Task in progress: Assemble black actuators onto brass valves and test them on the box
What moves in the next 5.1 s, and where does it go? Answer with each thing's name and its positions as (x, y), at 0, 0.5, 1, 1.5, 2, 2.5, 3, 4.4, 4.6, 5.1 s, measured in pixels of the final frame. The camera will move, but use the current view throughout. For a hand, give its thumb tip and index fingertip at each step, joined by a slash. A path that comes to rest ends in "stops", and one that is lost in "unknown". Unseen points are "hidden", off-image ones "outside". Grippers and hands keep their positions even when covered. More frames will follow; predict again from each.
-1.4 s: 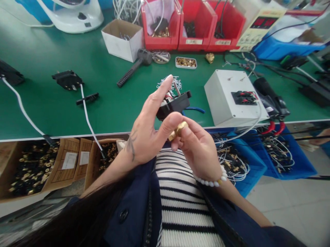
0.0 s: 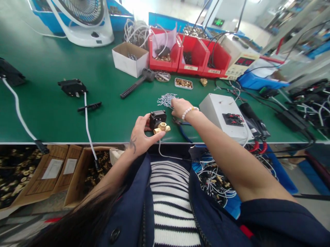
black actuator with white cable: (158, 119) (164, 125) (167, 129) (167, 131) (166, 128) (163, 120) (163, 122) (166, 123) stops
brass three-way valve: (162, 128) (171, 139) (177, 147) (178, 150) (172, 141) (166, 131) (166, 132) (169, 135) stops
small metal retaining clip: hidden (176, 123) (174, 130) (173, 133) (170, 128) (163, 120) (164, 122) (167, 125) stops
blue-handled pliers: (181, 127) (181, 127) hidden hidden hidden (181, 129) (258, 86) hidden (185, 128) (232, 102)
left hand: (164, 132)/(153, 115) (173, 143)/(163, 117) (179, 151)/(167, 116) (181, 153)/(172, 119) (174, 145)/(167, 119) (168, 134)/(161, 113) (168, 136)/(162, 114) (170, 140)/(166, 115) stops
right hand: (175, 111)/(171, 106) (180, 117)/(178, 114) (178, 124)/(177, 124) (178, 127)/(177, 129) (177, 127)/(178, 110) (179, 131)/(182, 127) (217, 103)/(222, 90) unknown

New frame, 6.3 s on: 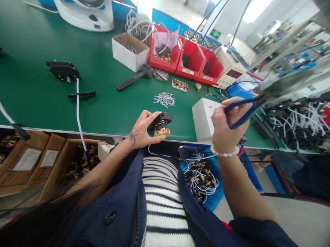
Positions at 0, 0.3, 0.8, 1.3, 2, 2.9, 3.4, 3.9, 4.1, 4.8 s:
blue-handled pliers: (258, 99) (230, 101) (202, 122) (185, 120) (179, 126) (171, 128) (225, 107) (247, 115) (185, 126) (181, 129)
left hand: (164, 137)/(162, 113) (164, 137)/(163, 113) (164, 137)/(163, 113) (164, 137)/(163, 113) (165, 137)/(163, 113) (169, 137)/(160, 125) (167, 136)/(161, 120) (168, 137)/(164, 114) stops
right hand: (208, 113)/(210, 109) (203, 115)/(201, 110) (197, 119)/(193, 115) (191, 124)/(188, 120) (190, 127)/(185, 124) (166, 137)/(161, 124) (199, 115)/(201, 112) (210, 115)/(212, 112) (195, 122)/(193, 121) (193, 125)/(189, 123)

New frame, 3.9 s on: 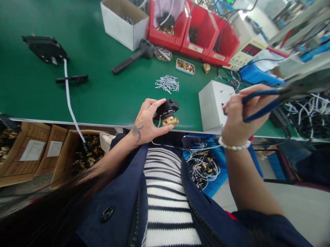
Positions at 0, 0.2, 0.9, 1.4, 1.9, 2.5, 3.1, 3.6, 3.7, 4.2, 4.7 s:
blue-handled pliers: (276, 97) (191, 114) (187, 117) (236, 99) (192, 113) (221, 99) (178, 121) (200, 107) (242, 88) (190, 115) (199, 107)
left hand: (171, 127)/(167, 101) (171, 128)/(169, 102) (171, 128)/(168, 101) (171, 127)/(167, 101) (171, 128)/(168, 102) (171, 126)/(167, 101) (170, 125)/(162, 113) (170, 127)/(162, 115) stops
right hand: (224, 99)/(226, 96) (203, 109)/(201, 108) (200, 113)/(195, 111) (211, 106)/(207, 102) (202, 111)/(199, 109) (209, 106)/(204, 102) (173, 128)/(166, 107) (186, 115)/(188, 106) (200, 110)/(206, 105) (199, 117)/(196, 113) (200, 114)/(197, 110)

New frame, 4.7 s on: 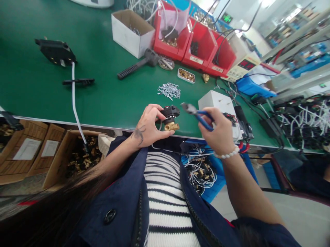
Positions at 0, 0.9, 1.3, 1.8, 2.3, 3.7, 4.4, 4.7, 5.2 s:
blue-handled pliers: (199, 115) (183, 122) (183, 122) (216, 110) (183, 123) (184, 123) (185, 119) (214, 113) (183, 121)
right hand: (200, 121)/(196, 117) (201, 121)/(195, 117) (198, 123)/(193, 119) (204, 116)/(201, 110) (198, 123)/(192, 119) (198, 121)/(193, 118) (200, 119)/(195, 115) (205, 115)/(201, 110) (196, 122)/(191, 118)

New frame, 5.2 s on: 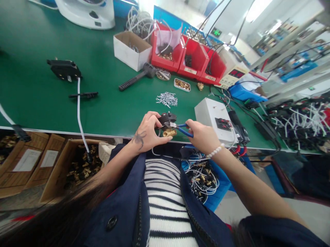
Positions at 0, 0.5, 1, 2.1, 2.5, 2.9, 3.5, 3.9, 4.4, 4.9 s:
black actuator with white cable: (167, 119) (167, 119) (169, 118) (201, 128) (200, 124) (196, 126) (203, 134) (204, 135) (201, 135) (198, 130)
brass three-way valve: (170, 133) (170, 131) (171, 132) (198, 153) (196, 150) (196, 152) (202, 164) (204, 166) (198, 167) (197, 159)
small metal retaining clip: (168, 124) (168, 123) (170, 122) (200, 140) (195, 136) (192, 138) (199, 148) (199, 150) (189, 147) (189, 141)
blue-handled pliers: (181, 128) (200, 117) (181, 125) hidden hidden hidden hidden hidden hidden hidden
left hand: (169, 137)/(160, 127) (169, 136)/(160, 127) (171, 136)/(164, 120) (195, 139)/(198, 140) (194, 118)/(194, 117) (195, 113)/(193, 119) (193, 117)/(200, 123) (196, 117)/(201, 124) (200, 112)/(201, 130) (193, 112)/(197, 124)
right hand: (194, 129)/(189, 125) (198, 122)/(192, 116) (176, 129)/(185, 119) (209, 138)/(207, 120) (208, 135)/(203, 110) (214, 105)/(215, 103) (214, 103)/(213, 104) (215, 101)/(214, 103) (216, 99)/(215, 105) (217, 98)/(214, 106)

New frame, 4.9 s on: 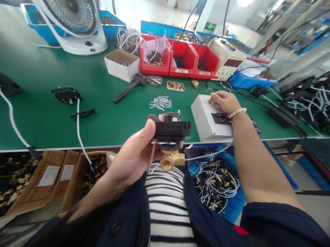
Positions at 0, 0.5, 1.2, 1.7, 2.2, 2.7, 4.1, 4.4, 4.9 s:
black actuator with white cable: (170, 130) (165, 126) (165, 125) (164, 122) (162, 122) (162, 125) (158, 120) stops
brass three-way valve: (172, 160) (171, 153) (171, 153) (161, 151) (158, 153) (156, 155) (155, 150) stops
small metal retaining clip: (163, 143) (163, 138) (162, 137) (153, 136) (147, 137) (145, 138) (144, 135) stops
left hand: (156, 115)/(174, 125) (155, 118)/(166, 120) (147, 115)/(165, 117) (146, 120)/(166, 119) (143, 121)/(167, 124) (143, 121)/(167, 128) (138, 118)/(162, 121) (137, 117)/(160, 117) (137, 117)/(160, 118)
right hand: (209, 93)/(209, 101) (210, 95)/(210, 101) (211, 95)/(210, 102) (211, 95)/(210, 101) (212, 86)/(210, 102) (212, 88)/(210, 101) (209, 97)/(210, 99) stops

